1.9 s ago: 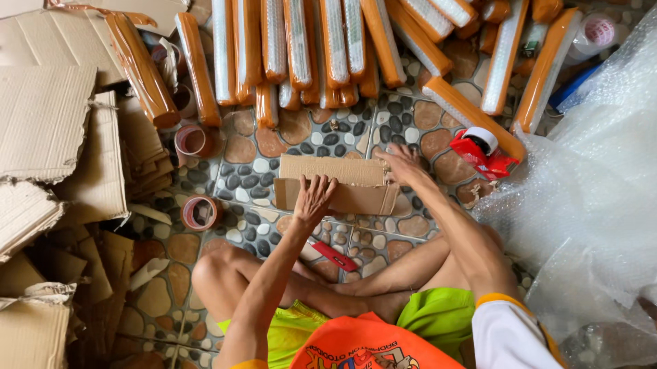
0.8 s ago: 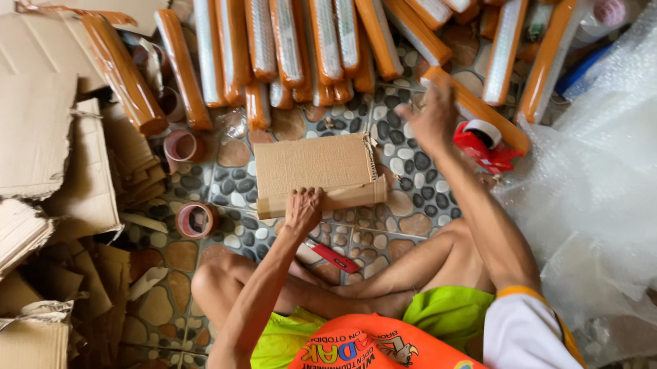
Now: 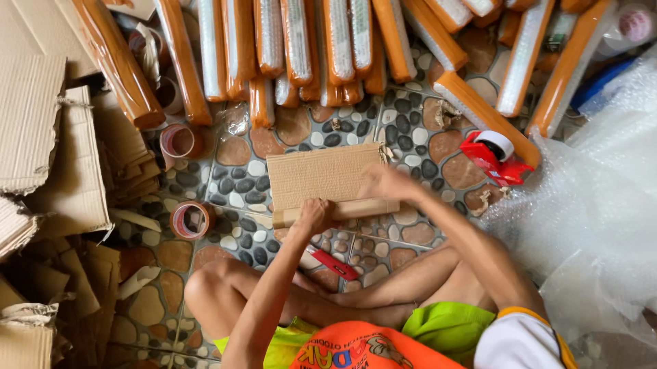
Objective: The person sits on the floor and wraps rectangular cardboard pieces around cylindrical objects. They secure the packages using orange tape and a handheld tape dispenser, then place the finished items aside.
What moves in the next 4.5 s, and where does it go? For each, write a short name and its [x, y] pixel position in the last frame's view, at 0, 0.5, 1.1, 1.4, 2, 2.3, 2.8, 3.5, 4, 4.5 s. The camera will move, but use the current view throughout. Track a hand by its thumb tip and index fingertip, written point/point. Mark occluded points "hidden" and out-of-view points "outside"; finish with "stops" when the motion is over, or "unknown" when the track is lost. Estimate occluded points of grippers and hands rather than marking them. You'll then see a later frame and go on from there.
corrugated cardboard sheet: [331, 182] [329, 186] [325, 180] [324, 185] [326, 184] [324, 181] [334, 206] [336, 207] [335, 210] [344, 209]
orange-taped bubble-wrapped bundle: [487, 119] [483, 103] [325, 211] [322, 218] hidden hidden hidden hidden hidden hidden
left hand: [344, 233]/[331, 213] [345, 236]/[333, 223] [341, 234]/[339, 230] [343, 231]/[337, 228] [336, 202]/[327, 189] [335, 199]/[326, 193] [341, 240]/[331, 209] [344, 240]/[335, 188] [348, 232]/[336, 199] [336, 206]/[335, 198]
right hand: [368, 199]/[368, 179] [461, 118]/[469, 83] [330, 220]/[312, 204] [330, 224]/[313, 212] [346, 223]/[347, 200] [348, 209]/[347, 180] [344, 241]/[362, 212] [345, 230]/[354, 193] [341, 231]/[352, 199] [238, 205]/[255, 209]

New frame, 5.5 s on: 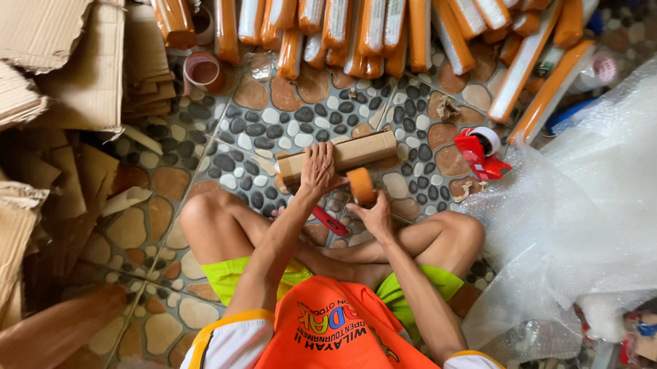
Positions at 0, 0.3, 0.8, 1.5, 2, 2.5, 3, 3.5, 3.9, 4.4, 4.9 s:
orange tape roll: [360, 187] [352, 185] [352, 186] [353, 190] [351, 189] [351, 190] [349, 188] [352, 188] [357, 185] [356, 188] [347, 164]
left hand: [353, 193]/[331, 149] [338, 186]/[330, 149] [340, 185]/[332, 149] [336, 174]/[334, 152] [340, 182]/[335, 151] [339, 178]/[334, 152] [338, 172]/[335, 149] [340, 177]/[334, 151] [349, 183]/[335, 153] [355, 182]/[334, 154] [338, 173]/[334, 129]
right hand: [346, 207]/[372, 193] [354, 185]/[362, 182] [359, 191]/[365, 164] [359, 203]/[355, 177] [355, 196]/[354, 169] [358, 193]/[359, 170] [357, 205]/[353, 191] [371, 216]/[372, 215] [335, 149]/[340, 144] [337, 158]/[345, 155] [349, 185]/[355, 188]

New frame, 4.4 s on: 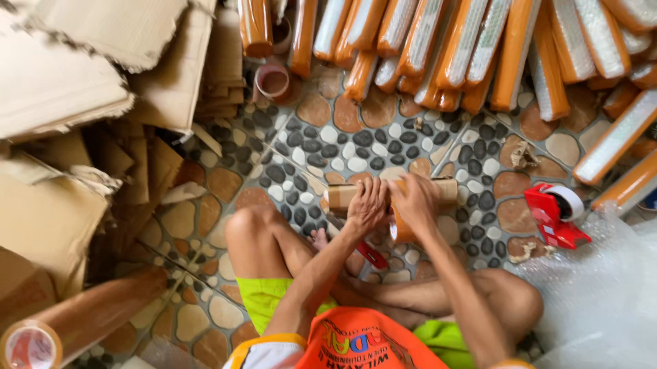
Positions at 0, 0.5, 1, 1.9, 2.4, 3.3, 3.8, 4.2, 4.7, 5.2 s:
corrugated cardboard sheet: [390, 195] [388, 177] [416, 232] [375, 192] [375, 183] [351, 173] [385, 189] [402, 193] [354, 185] [350, 168]
orange tape roll: [401, 223] [398, 198] [428, 247] [441, 218] [440, 211] [410, 220] [480, 241] [433, 209] [424, 227] [393, 234]
left hand: [401, 214]/[386, 181] [386, 201]/[392, 157] [409, 231]/[429, 259] [374, 192]/[365, 183] [419, 213]/[436, 192] [289, 124]/[301, 116] [420, 231]/[442, 191] [409, 207]/[403, 132] [305, 130]/[288, 112] [386, 192]/[334, 174]
right hand: [388, 189]/[398, 185] [395, 219]/[401, 224] [418, 248]/[421, 252] [415, 218]/[426, 226] [419, 211]/[428, 218] [391, 218]/[405, 234] [454, 239]/[457, 243] [423, 191]/[428, 209] [400, 225]/[420, 235] [384, 228]/[388, 239]

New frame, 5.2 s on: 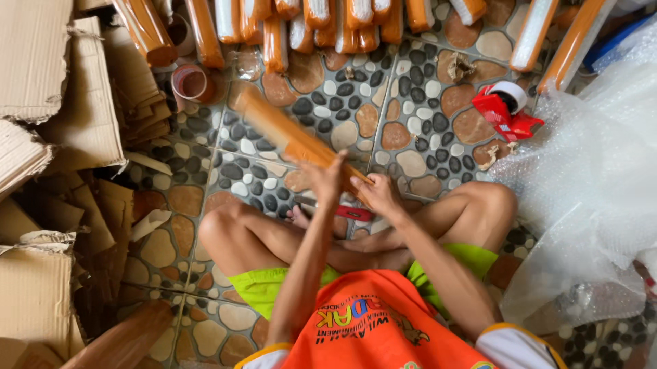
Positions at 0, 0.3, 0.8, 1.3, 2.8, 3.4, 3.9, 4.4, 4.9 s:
corrugated cardboard sheet: [298, 141] [401, 123] [390, 145] [390, 145] [318, 129] outside outside stops
orange tape roll: [361, 187] [328, 180] [291, 160] [277, 157] [249, 141] [266, 124] [272, 118] [199, 145] [209, 156]
red utility knife: [353, 213] [353, 213] [353, 213] [333, 206] [350, 217] stops
creased cardboard sheet: [87, 103] [87, 103] [87, 103] [87, 103] [87, 103] [87, 103] [89, 115] [350, 80] [390, 146]
left hand: [341, 151]/[287, 154] [378, 173]/[365, 136] [312, 145]/[303, 151] [303, 142]/[293, 148] [232, 134]/[229, 135] [250, 121]/[248, 119] [259, 112]/[247, 105] [187, 137]/[177, 128] [351, 210]/[359, 176]
right hand: [351, 184]/[360, 194] [386, 186]/[388, 157] [370, 169]/[375, 123] [332, 226]/[328, 199] [320, 160]/[297, 137] [94, 32]/outside [116, 140]/[128, 134] [373, 191]/[377, 188] [358, 215]/[356, 214]

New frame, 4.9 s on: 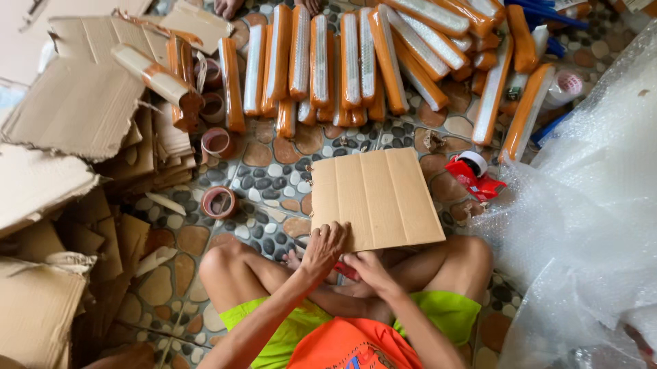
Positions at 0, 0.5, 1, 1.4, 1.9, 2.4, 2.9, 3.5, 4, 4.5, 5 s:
creased cardboard sheet: [375, 200] [358, 181] [352, 190] [349, 193] [348, 200] [350, 188] [348, 188] [349, 185] [348, 205] [346, 198] [354, 204]
orange-taped bubble-wrapped bundle: [387, 59] [387, 59] [387, 59] [387, 59] [386, 46] [343, 201] [344, 214] hidden hidden hidden hidden
left hand: [341, 259]/[348, 226] [322, 232]/[329, 208] [338, 231]/[335, 215] [341, 240]/[330, 229] [344, 246]/[326, 237] [345, 244]/[337, 228] [344, 232]/[337, 219] [344, 209]/[335, 201] [341, 240]/[339, 212] [344, 234]/[339, 201] [361, 215]/[351, 194]
right hand: [347, 262]/[345, 262] [349, 228]/[363, 227] [366, 217]/[366, 211] [348, 246]/[356, 237] [382, 89]/[406, 70] [367, 213]/[367, 199] [371, 218]/[367, 214] [358, 224]/[362, 195] [351, 243]/[364, 220] [349, 224]/[361, 208] [355, 203]/[368, 186]

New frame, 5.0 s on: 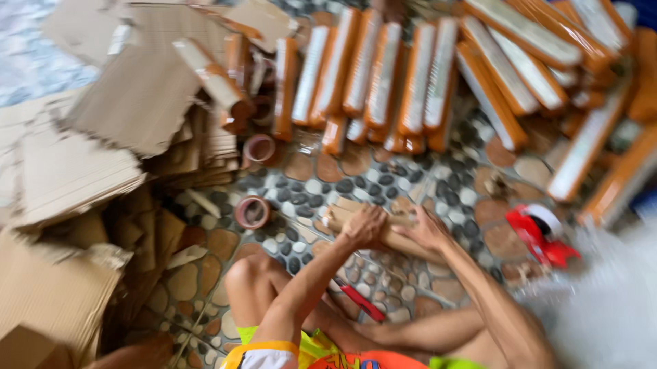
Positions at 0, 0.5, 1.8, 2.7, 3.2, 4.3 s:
orange tape roll: [253, 212] [253, 212] [253, 212] [260, 210] [416, 253] [389, 258]
creased cardboard sheet: [388, 232] [384, 226] [381, 231] [389, 227] [374, 219] [377, 226]
left hand: [394, 243]/[387, 218] [387, 254]/[383, 216] [375, 233]/[378, 221] [336, 204]/[335, 193] [391, 253]/[368, 211] [372, 251]/[369, 218]
right hand: [389, 230]/[406, 210] [389, 244]/[397, 222] [383, 228]/[381, 227] [279, 211]/[283, 220] [401, 271]/[429, 268] [394, 263]/[402, 247]

